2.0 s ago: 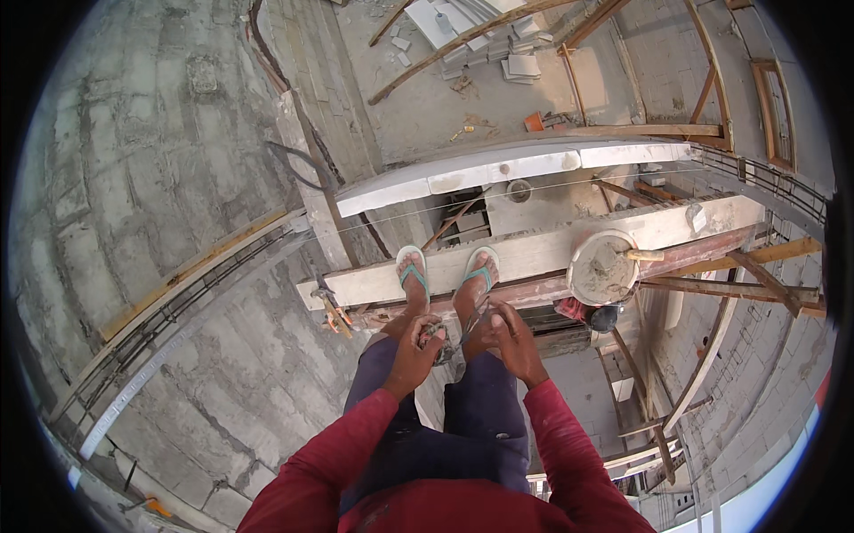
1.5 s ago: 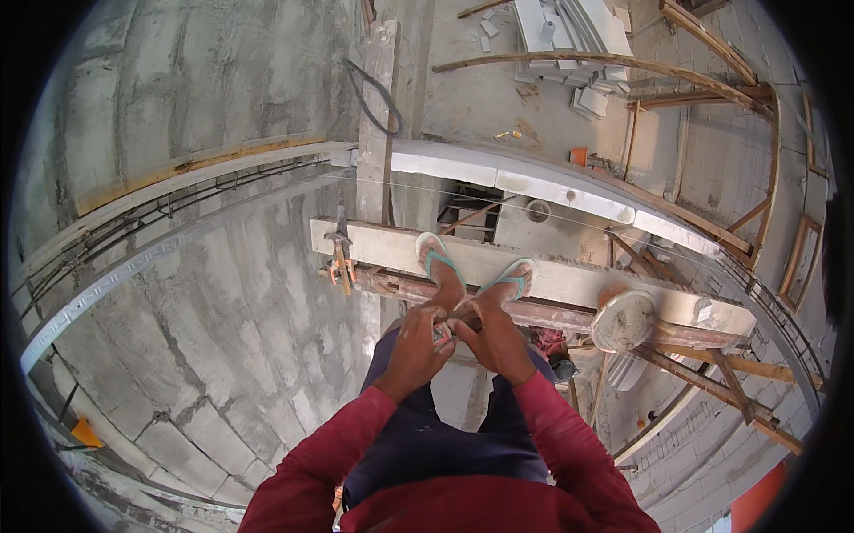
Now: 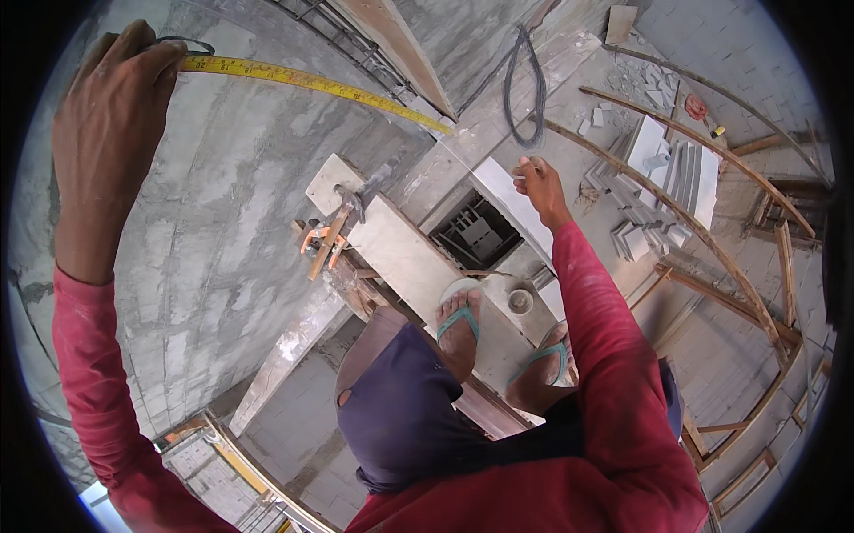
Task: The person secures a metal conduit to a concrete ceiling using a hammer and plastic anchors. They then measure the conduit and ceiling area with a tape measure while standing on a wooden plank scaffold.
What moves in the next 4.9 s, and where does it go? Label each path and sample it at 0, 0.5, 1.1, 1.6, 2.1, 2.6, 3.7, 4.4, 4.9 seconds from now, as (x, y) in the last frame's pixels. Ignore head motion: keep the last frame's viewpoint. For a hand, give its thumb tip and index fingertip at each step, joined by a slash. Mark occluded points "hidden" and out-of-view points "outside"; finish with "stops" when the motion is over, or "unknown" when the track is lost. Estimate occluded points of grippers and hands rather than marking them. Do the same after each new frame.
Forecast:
tape measure with yellow blade: (163, 63) outside (444, 107) (444, 100) (427, 78) (417, 62) hidden hidden (378, 251)
left hand: (160, 65)/(160, 51) outside (428, 66)/(413, 58) (427, 54)/(415, 46) (418, 51)/(403, 47) (433, 67)/(403, 57) (411, 248)/(380, 226) (399, 141)/(406, 142) (388, 109)/(394, 108)
right hand: (523, 158)/(518, 165) (523, 172)/(519, 178) (497, 99)/(493, 84) (476, 123)/(472, 108) (474, 108)/(470, 92) (435, 114)/(445, 84) (438, 189)/(431, 166) (458, 147)/(461, 150) (419, 98)/(417, 103)

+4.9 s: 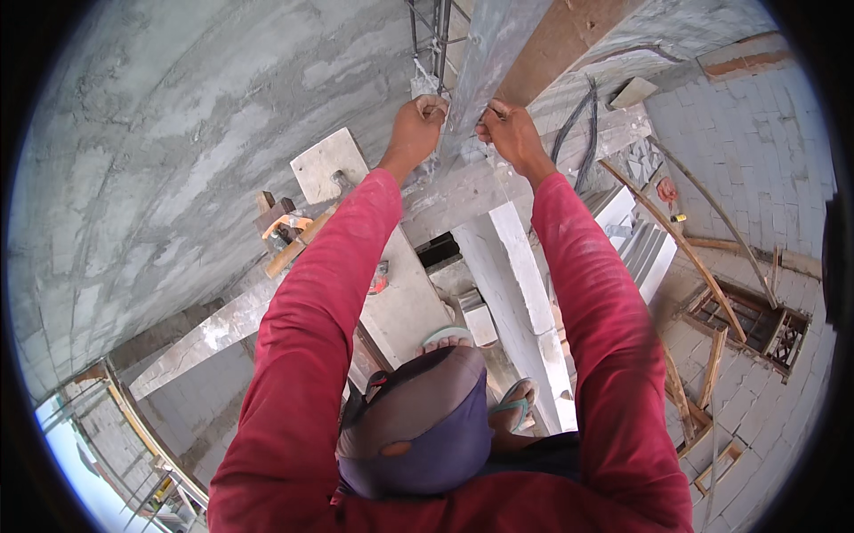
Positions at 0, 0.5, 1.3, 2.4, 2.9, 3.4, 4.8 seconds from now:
left hand: (445, 108)/(449, 108) (445, 129)/(450, 137) (424, 108)/(421, 108) (439, 141)/(443, 147) (446, 106)/(452, 104) (436, 133)/(439, 134) (430, 134)/(427, 126)
right hand: (484, 112)/(475, 115) (478, 153)/(478, 151) (483, 159)/(483, 163) (484, 145)/(477, 147) (472, 125)/(473, 117) (472, 139)/(462, 132) (472, 137)/(467, 126)

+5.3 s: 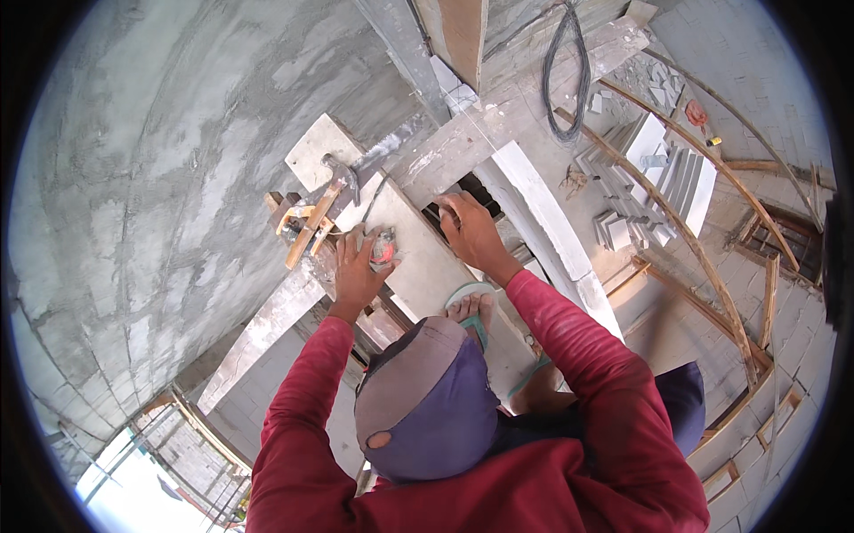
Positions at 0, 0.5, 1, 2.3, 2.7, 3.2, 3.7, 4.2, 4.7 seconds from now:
tape measure with yellow blade: (383, 248) (404, 262) (237, 265) (539, 127) (529, 113) (506, 96) (560, 145) (642, 530) outside
left hand: (387, 262)/(371, 231) (406, 275)/(395, 234) (245, 272)/(295, 184) (512, 123)/(478, 100) (504, 117)/(480, 90) (478, 107)/(465, 77) (526, 138)/(521, 124) (643, 464)/(623, 445) outside
right hand: (447, 212)/(440, 200) (415, 252)/(419, 234) (561, 148)/(555, 156) (581, 168)/(571, 165) (571, 172)/(565, 170) (559, 172)/(552, 170) (596, 228)/(583, 220) (659, 516)/(619, 477) outside

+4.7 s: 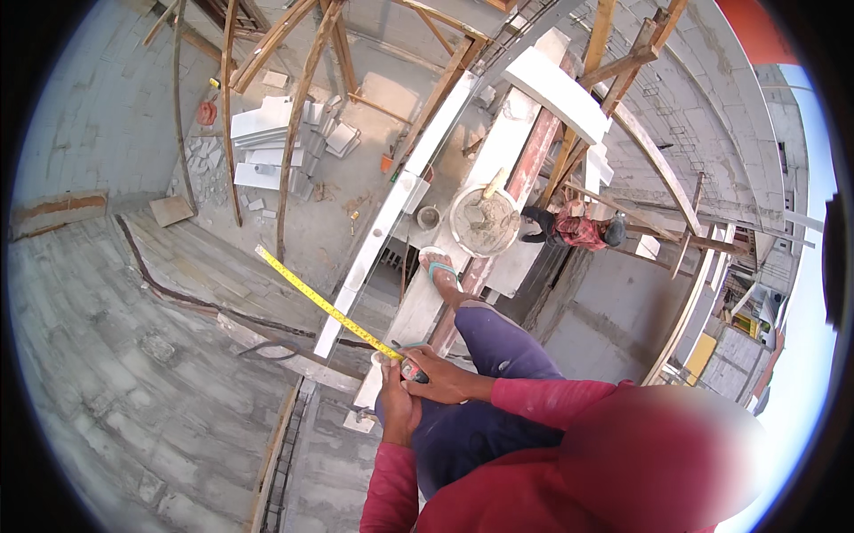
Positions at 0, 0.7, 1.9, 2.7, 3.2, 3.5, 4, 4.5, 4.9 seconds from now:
tape measure with yellow blade: (412, 369) (456, 357) (536, 144) (502, 66) (504, 65) (505, 64) (466, 154) (416, 358) (406, 396)
left hand: (390, 363)/(401, 355) (429, 335)/(435, 339) (510, 137)/(519, 137) (537, 204)/(548, 205) (540, 205)/(551, 206) (542, 205)/(553, 205) (483, 244)/(492, 236) (401, 362)/(410, 351) (394, 392)/(401, 383)
right hand: (404, 387)/(400, 350) (447, 376)/(444, 333) (533, 153)/(525, 128) (507, 74)/(498, 66) (508, 71)/(499, 64) (510, 69)/(501, 61) (467, 160)/(459, 154) (405, 374)/(412, 353) (389, 406)/(402, 390)

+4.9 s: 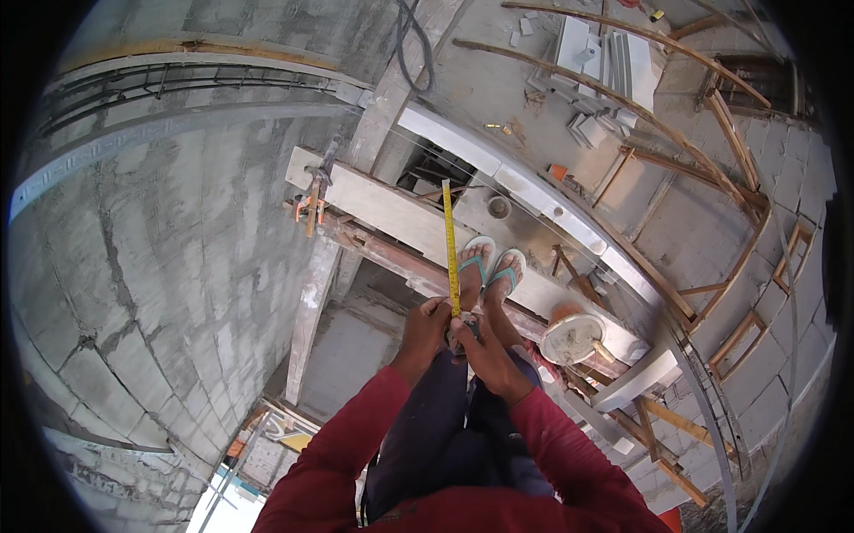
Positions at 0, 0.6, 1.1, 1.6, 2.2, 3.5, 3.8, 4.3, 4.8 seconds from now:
tape measure with yellow blade: (462, 332) (364, 211) (358, 136) (366, 142) (403, 124) (385, 108) (385, 108) (389, 106) (353, 103)
left hand: (449, 300)/(459, 306) (357, 196)/(367, 204) (300, 152)/(305, 152) (304, 114)/(308, 112) (319, 103)/(325, 101) (324, 97)/(326, 97) (329, 119)/(334, 119) (315, 112)/(315, 112) (312, 109)/(314, 107)
right hand: (454, 319)/(458, 316) (367, 184)/(362, 201) (366, 122)/(350, 137) (372, 132)/(355, 142) (403, 137)/(407, 112) (341, 99)/(343, 97) (343, 129)/(344, 125) (386, 115)/(379, 102) (351, 112)/(349, 91)

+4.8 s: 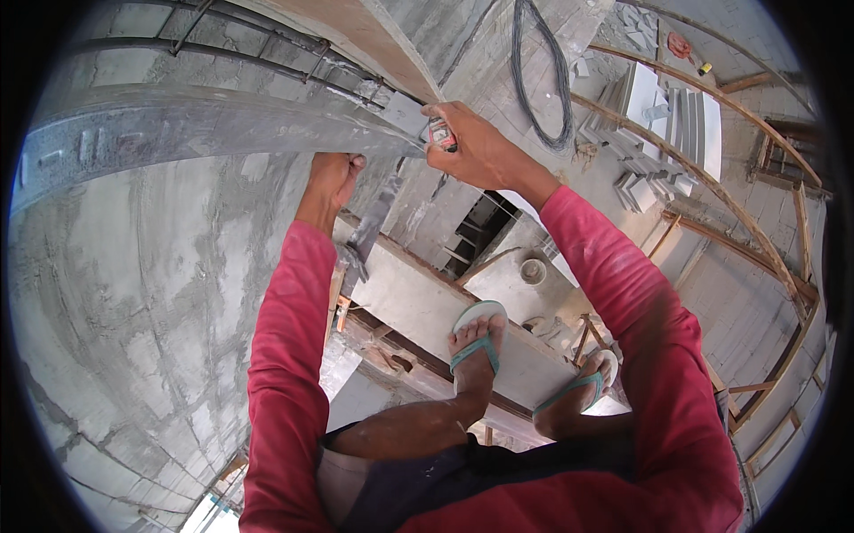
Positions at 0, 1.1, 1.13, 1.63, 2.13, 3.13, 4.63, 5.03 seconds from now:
tape measure with yellow blade: (442, 136) (469, 126) (489, 128) (741, 161) (534, 198) (544, 205) (553, 201) (553, 204)
left hand: (345, 132)/(348, 129) (362, 108)/(371, 115) (363, 110)/(372, 116) (354, 108)/(367, 113) (379, 113)/(373, 105) (399, 101)/(394, 94) (411, 86)/(407, 87) (407, 86)/(402, 86)
right hand: (432, 154)/(430, 110) (472, 134)/(448, 103) (489, 138)/(466, 106) (737, 179)/(729, 135) (529, 209)/(566, 172) (501, 214)/(553, 204) (508, 216)/(541, 196) (508, 212)/(540, 199)

